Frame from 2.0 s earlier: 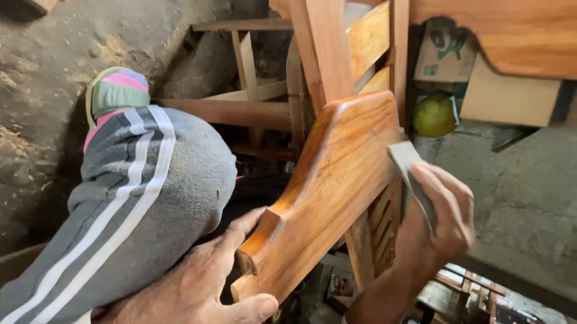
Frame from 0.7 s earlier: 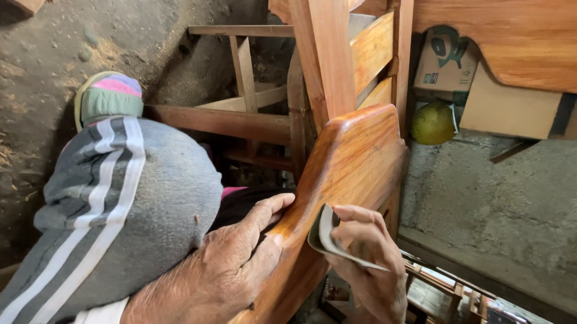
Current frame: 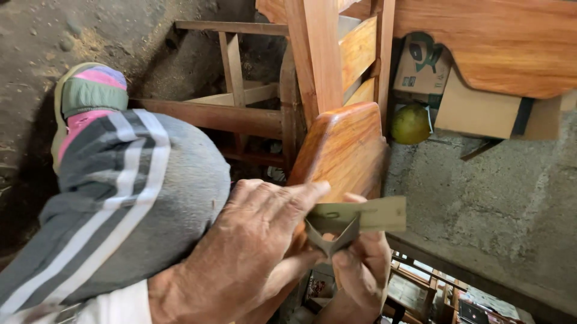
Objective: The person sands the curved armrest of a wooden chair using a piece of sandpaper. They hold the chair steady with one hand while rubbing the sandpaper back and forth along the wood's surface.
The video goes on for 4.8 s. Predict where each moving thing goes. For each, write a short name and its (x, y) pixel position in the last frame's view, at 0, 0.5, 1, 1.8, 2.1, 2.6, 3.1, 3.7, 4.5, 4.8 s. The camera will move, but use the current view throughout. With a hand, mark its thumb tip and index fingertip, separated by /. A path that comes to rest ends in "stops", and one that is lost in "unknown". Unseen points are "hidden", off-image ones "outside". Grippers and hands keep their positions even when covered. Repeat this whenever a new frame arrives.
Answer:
folded gray sandpaper: (350, 223) (423, 273) (380, 224) (316, 203) (316, 194) (298, 222) (320, 193) (311, 179) (288, 197) (300, 183)
left hand: (325, 257)/(325, 186) (395, 278)/(392, 271) (391, 228)/(408, 229) (274, 281)/(276, 238) (274, 281)/(279, 235) (274, 279)/(288, 222) (275, 277)/(283, 224) (270, 278)/(277, 224) (270, 280)/(279, 225) (270, 288)/(279, 220)
right hand: (338, 252)/(349, 197) (358, 276)/(362, 264) (373, 229)/(382, 228) (310, 201)/(315, 188) (315, 191)/(317, 181) (297, 219)/(302, 207) (316, 192)/(324, 178) (309, 180)/(320, 163) (326, 224)/(307, 191) (298, 189)/(309, 170)

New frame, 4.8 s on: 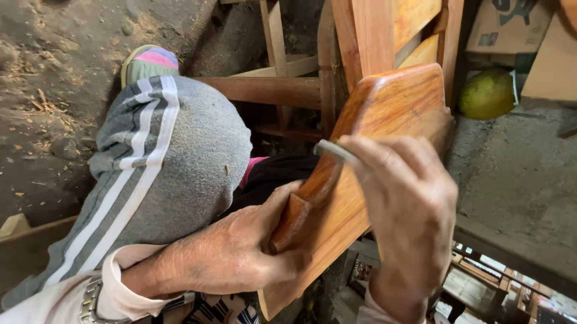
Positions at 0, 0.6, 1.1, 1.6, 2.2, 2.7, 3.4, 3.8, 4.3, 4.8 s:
folded gray sandpaper: (337, 152) (343, 153) (319, 192) (326, 160) (312, 213) (327, 156) (321, 187) (336, 185) (335, 172) (354, 104)
left hand: (301, 261)/(316, 193) (294, 266)/(295, 232) (292, 268)/(298, 227) (288, 269)/(288, 234) (286, 267)/(292, 229) (288, 267)/(279, 238) (282, 270)/(279, 239) (283, 267)/(292, 234) (287, 267)/(292, 234) (283, 265)/(290, 228)
right hand: (335, 159)/(347, 136) (347, 153)/(350, 141) (314, 176)/(310, 149) (327, 161)/(342, 145) (313, 215)/(317, 196) (337, 165)/(345, 144) (319, 184)/(325, 170) (338, 190)/(346, 173) (358, 181)/(362, 169) (348, 107)/(367, 86)

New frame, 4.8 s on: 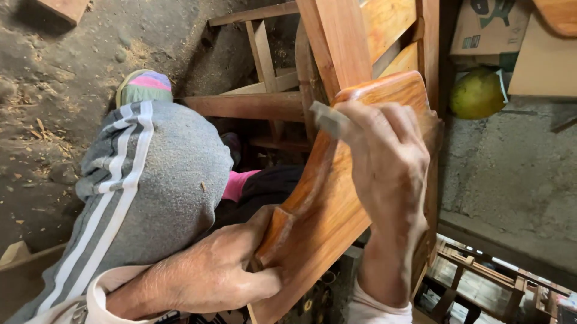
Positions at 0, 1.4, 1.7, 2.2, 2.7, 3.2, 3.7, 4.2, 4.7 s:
folded gray sandpaper: (332, 121) (412, 180) (415, 180) (420, 182) (384, 194) (368, 204) (331, 202) (303, 191) (325, 183)
left hand: (275, 277)/(283, 240) (307, 149)/(322, 121) (337, 177)/(307, 191) (320, 207)/(329, 179) (317, 191)/(327, 182) (301, 157)/(330, 177) (295, 172)/(298, 198) (287, 167)/(300, 195) (290, 172)/(288, 201)
right hand: (327, 124)/(342, 104) (412, 189)/(414, 173) (414, 187)/(415, 173) (418, 192)/(426, 186) (382, 201)/(382, 187) (363, 210)/(378, 198) (332, 198)/(336, 190) (321, 183)/(311, 173) (321, 192)/(331, 170)

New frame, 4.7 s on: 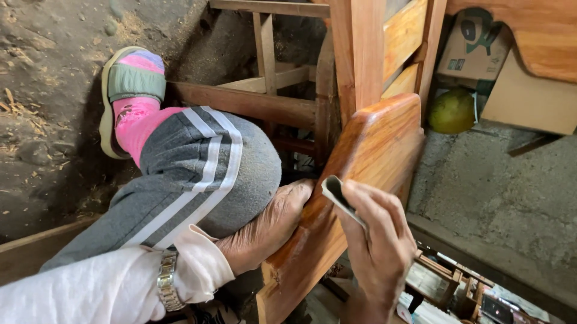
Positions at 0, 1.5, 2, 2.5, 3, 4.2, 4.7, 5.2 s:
folded gray sandpaper: (342, 200) (343, 197) (332, 217) (321, 238) (314, 242) (351, 162) (321, 174) (303, 188)
left hand: (304, 184)/(300, 211) (310, 180)/(319, 207) (276, 225)/(294, 200) outside/(309, 216) outside/(310, 225) outside/(306, 243) outside/(298, 241) (281, 323)/(297, 244)
right hand: (335, 206)/(350, 190) (343, 202)/(354, 192) (331, 222)/(340, 211) (322, 242)/(328, 228) (315, 240)/(322, 226) (356, 173)/(361, 154) (347, 183)/(341, 171) (335, 198)/(317, 186)

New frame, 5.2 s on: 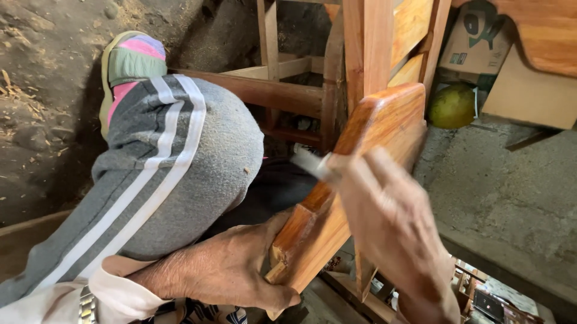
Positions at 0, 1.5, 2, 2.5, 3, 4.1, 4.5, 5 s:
folded gray sandpaper: (315, 166) (314, 202) (327, 178) (340, 159) (339, 156) (341, 170) (334, 170) (355, 169)
right hand: (347, 176)/(329, 163) (325, 214)/(318, 196) (339, 191)/(331, 173) (348, 172)/(350, 152) (345, 218)/(334, 163) (350, 183)/(350, 170) (353, 198)/(337, 184) (357, 176)/(358, 160)

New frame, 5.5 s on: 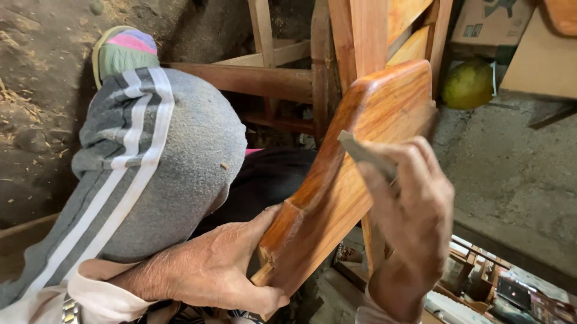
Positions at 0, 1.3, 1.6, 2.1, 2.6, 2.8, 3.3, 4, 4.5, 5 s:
folded gray sandpaper: (365, 155) (334, 206) (328, 208) (316, 191) (308, 207) (337, 141) (340, 146) (363, 83) (354, 165) (353, 134)
left hand: (281, 302)/(303, 217) (284, 297)/(304, 219) (280, 296)/(304, 220) (278, 296)/(305, 222) (277, 293)/(308, 208) (281, 292)/(306, 224) (279, 295)/(302, 220) (280, 296)/(299, 222) (283, 293)/(305, 213) (284, 291)/(303, 224)
right hand: (362, 164)/(374, 150) (338, 198)/(348, 192) (330, 198)/(340, 191) (349, 190)/(346, 188) (322, 198)/(319, 195) (344, 137)/(373, 144) (347, 152)/(360, 142) (375, 91)/(386, 94) (354, 176)/(358, 156) (355, 142)/(363, 135)

